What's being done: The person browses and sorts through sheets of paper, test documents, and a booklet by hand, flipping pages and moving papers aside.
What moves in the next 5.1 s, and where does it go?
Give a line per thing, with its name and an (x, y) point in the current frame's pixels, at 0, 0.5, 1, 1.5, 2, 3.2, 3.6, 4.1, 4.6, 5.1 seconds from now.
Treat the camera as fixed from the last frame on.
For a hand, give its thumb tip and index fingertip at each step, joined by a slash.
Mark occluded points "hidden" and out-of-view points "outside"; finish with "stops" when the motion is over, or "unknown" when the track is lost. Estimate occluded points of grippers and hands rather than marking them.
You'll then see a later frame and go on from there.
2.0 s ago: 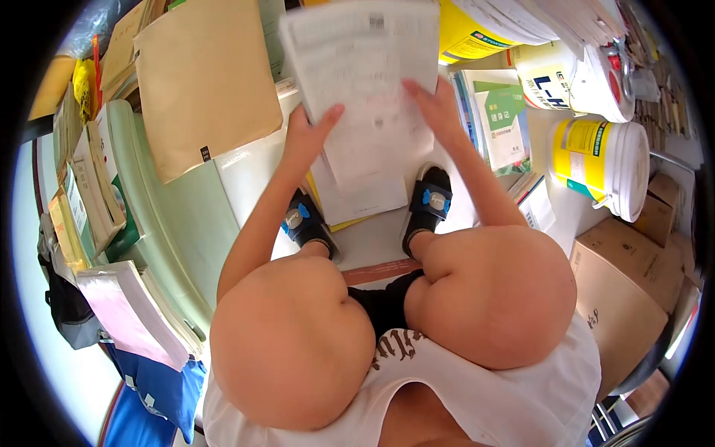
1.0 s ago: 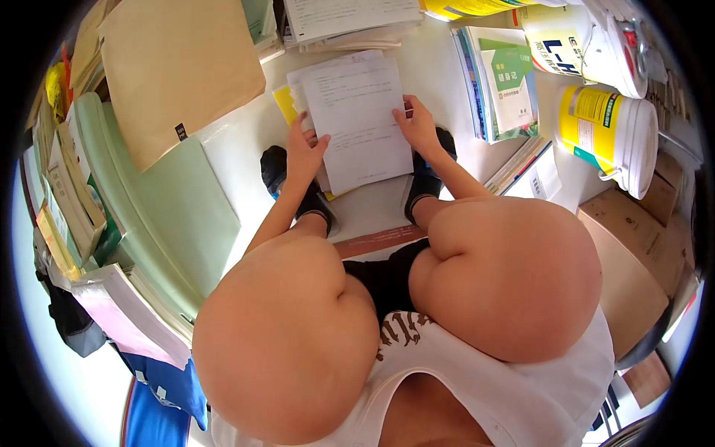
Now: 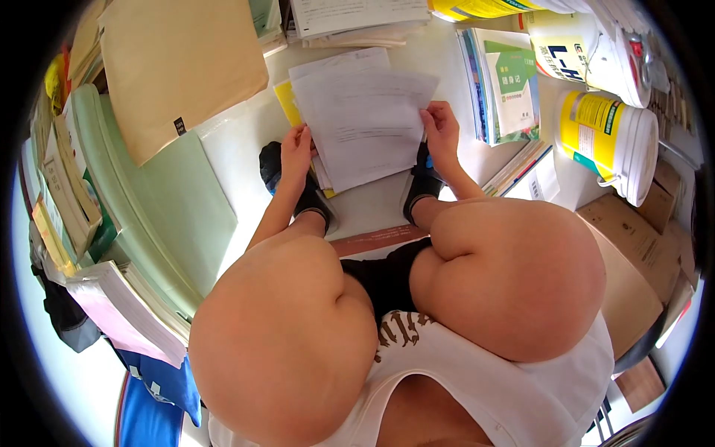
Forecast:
white sheet with sparse printed questions: (366, 126) (390, 120) (407, 95) outside outside outside hidden hidden hidden hidden
white densely printed sheet: (335, 64) (335, 64) (335, 64) (335, 64) (335, 64) (424, 55) outside outside (347, 7) (347, 7)
left hand: (308, 128)/(311, 125) (352, 140)/(352, 108) (386, 143)/(384, 90) (320, 26)/(324, 26) (307, 105)/(305, 94) (315, 135)/(296, 110) (313, 114)/(295, 90) (300, 111)/(298, 106) (291, 117)/(298, 118) (286, 118)/(291, 118)
right hand: (421, 113)/(424, 112) (419, 104)/(419, 101) (446, 69)/(445, 68) outside (416, 15)/(414, 1) (480, 37)/(477, 30) outside outside (404, 116)/(394, 97) (401, 127)/(395, 120)

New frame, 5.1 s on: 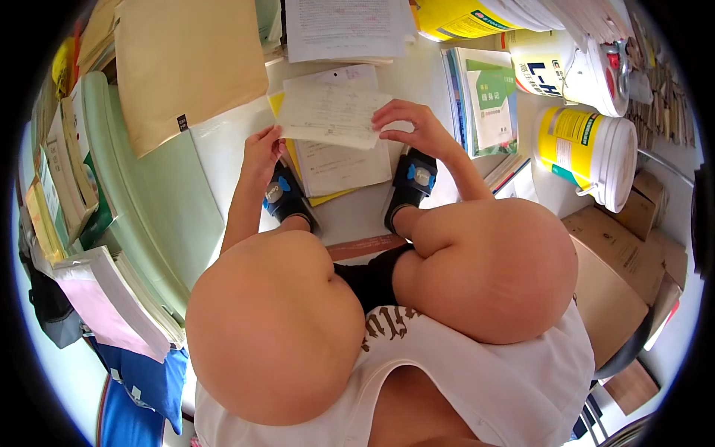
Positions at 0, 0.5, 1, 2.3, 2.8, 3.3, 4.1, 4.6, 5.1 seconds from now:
creased off-white handwritten sheet: (333, 116) (335, 116) (361, 126) (389, 60) (370, 95) outside (351, 20) stops
left hand: (278, 126)/(283, 126) (286, 128)/(290, 129) (290, 116)/(302, 117) (357, 107)/(356, 81) (340, 113)/(332, 89) (307, 124)/(307, 114) (322, 151)/(328, 127) stops
right hand: (384, 137)/(379, 130) (387, 133)/(386, 132) (414, 93)/(408, 90) (401, 87)/(405, 57) (427, 90)/(425, 87) outside (397, 131)/(402, 117) (403, 137)/(406, 126) (394, 145)/(391, 138)

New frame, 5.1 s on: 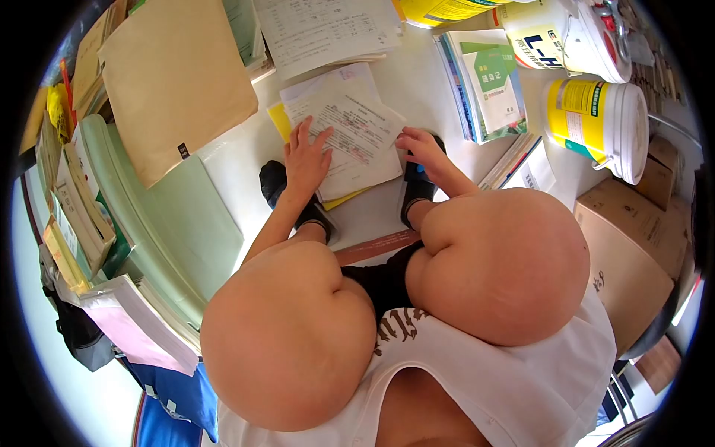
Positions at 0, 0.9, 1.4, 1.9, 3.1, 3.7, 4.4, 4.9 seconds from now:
test sheet with black and red writing: (355, 131) (366, 118) (341, 22) outside (331, 23) (331, 23) (331, 23) hidden
off-white sheet with faint handwriting: (357, 179) (357, 179) (357, 179) (357, 179) (357, 179) (336, 145) (350, 48) (318, 5)
left hand: (327, 153)/(330, 131) (335, 151)/(332, 129) (303, 30)/(276, 7) (325, 57)/(301, 26) (321, 156)/(312, 126) (310, 145)/(294, 129) (308, 112)/(307, 100) (306, 145)/(304, 138)
right hand: (398, 140)/(395, 133) (424, 97)/(425, 91) (397, 23)/(396, 3) outside (360, 94)/(359, 73) (372, 103)/(373, 100) (402, 51)/(399, 42) outside

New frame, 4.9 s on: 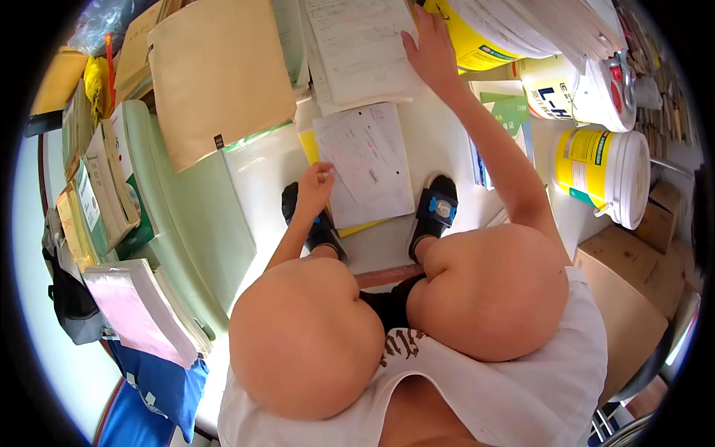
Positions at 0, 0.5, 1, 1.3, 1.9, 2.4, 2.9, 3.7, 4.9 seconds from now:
off-white sheet with faint handwriting: (363, 47) (374, 69) stops
folded test booklet with red marks: (364, 156) (361, 154) (360, 156) (360, 162) (357, 171) (360, 175) (360, 164) (353, 163) (354, 158)
left hand: (331, 173)/(330, 166) (330, 161)/(319, 137) (329, 156)/(323, 132) (324, 150)/(318, 141) (312, 169)/(315, 166) (336, 167)/(338, 166) (348, 162)/(349, 159) (359, 172)/(351, 174) (355, 174)/(352, 174)
right hand: (410, 32)/(415, 16) (392, 159)/(395, 143) (383, 149)/(383, 150) (383, 151)/(381, 156) (398, 144)/(395, 149) (383, 154)/(384, 156) (378, 161)/(377, 161) (371, 160)/(374, 150) (365, 176)/(365, 159)

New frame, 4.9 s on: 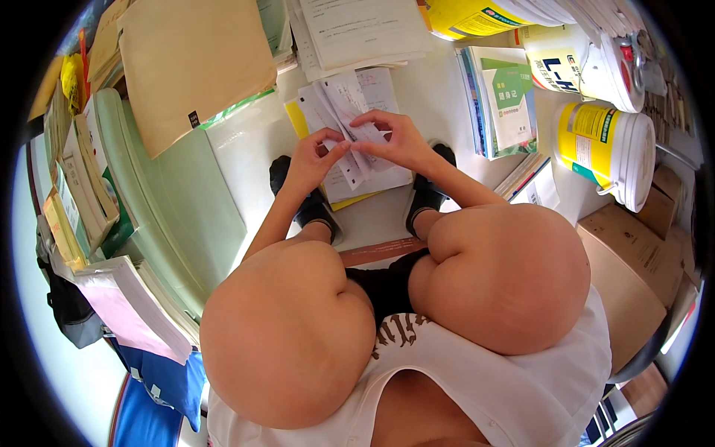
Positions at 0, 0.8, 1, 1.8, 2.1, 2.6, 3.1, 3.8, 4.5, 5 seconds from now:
folded test booklet with red marks: (344, 126) (345, 127) (346, 127) (356, 134) (356, 140) (357, 139) (357, 158) outside (364, 6) outside
left hand: (346, 144)/(342, 145) (346, 144)/(341, 147) (347, 145)/(341, 147) (312, 148)/(317, 141) (301, 151)/(301, 147) (322, 152)/(312, 139) (303, 115)/(348, 131) (330, 14)/outside (364, 49)/(355, 12) (354, 32)/(334, 2)
right hand: (357, 146)/(356, 127) (358, 145)/(355, 129) (360, 138)/(360, 130) (407, 125)/(406, 130) (418, 125)/(417, 132) (416, 121)/(415, 123) (423, 173)/(423, 164) (432, 63)/(421, 63) (407, 1)/outside outside

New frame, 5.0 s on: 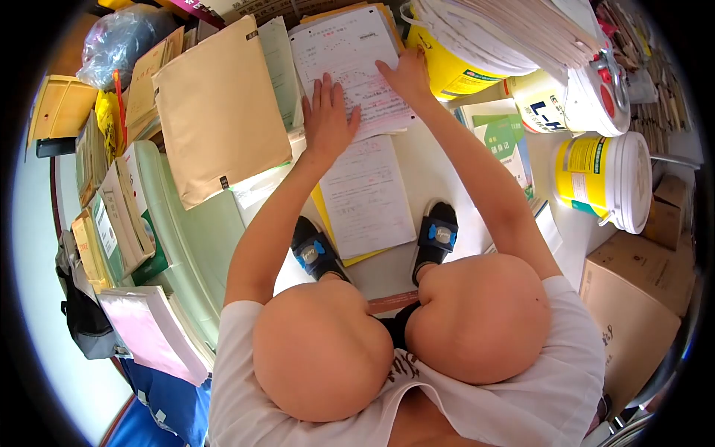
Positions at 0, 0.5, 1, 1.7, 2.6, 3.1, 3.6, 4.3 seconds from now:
folded test booklet with red marks: (354, 75) (352, 74) (357, 78) (378, 176) (366, 207) (366, 214) (366, 203) hidden
stack of test papers: (352, 73) (352, 73) (356, 78) (372, 174) (364, 205) (367, 213) (367, 204) (365, 192)
left hand: (355, 108)/(336, 81) (357, 107)/(335, 78) (359, 111)/(339, 81) (358, 186)/(342, 168) (335, 230)/(335, 222) (326, 224)/(329, 213) (323, 213)/(323, 201) (329, 212)/(332, 198)
right hand: (376, 67)/(402, 55) (371, 69)/(408, 50) (378, 66)/(390, 47) (414, 173)/(421, 151) (406, 200)/(407, 181) (406, 182)/(402, 162) (408, 183)/(404, 167) (408, 186)/(404, 171)

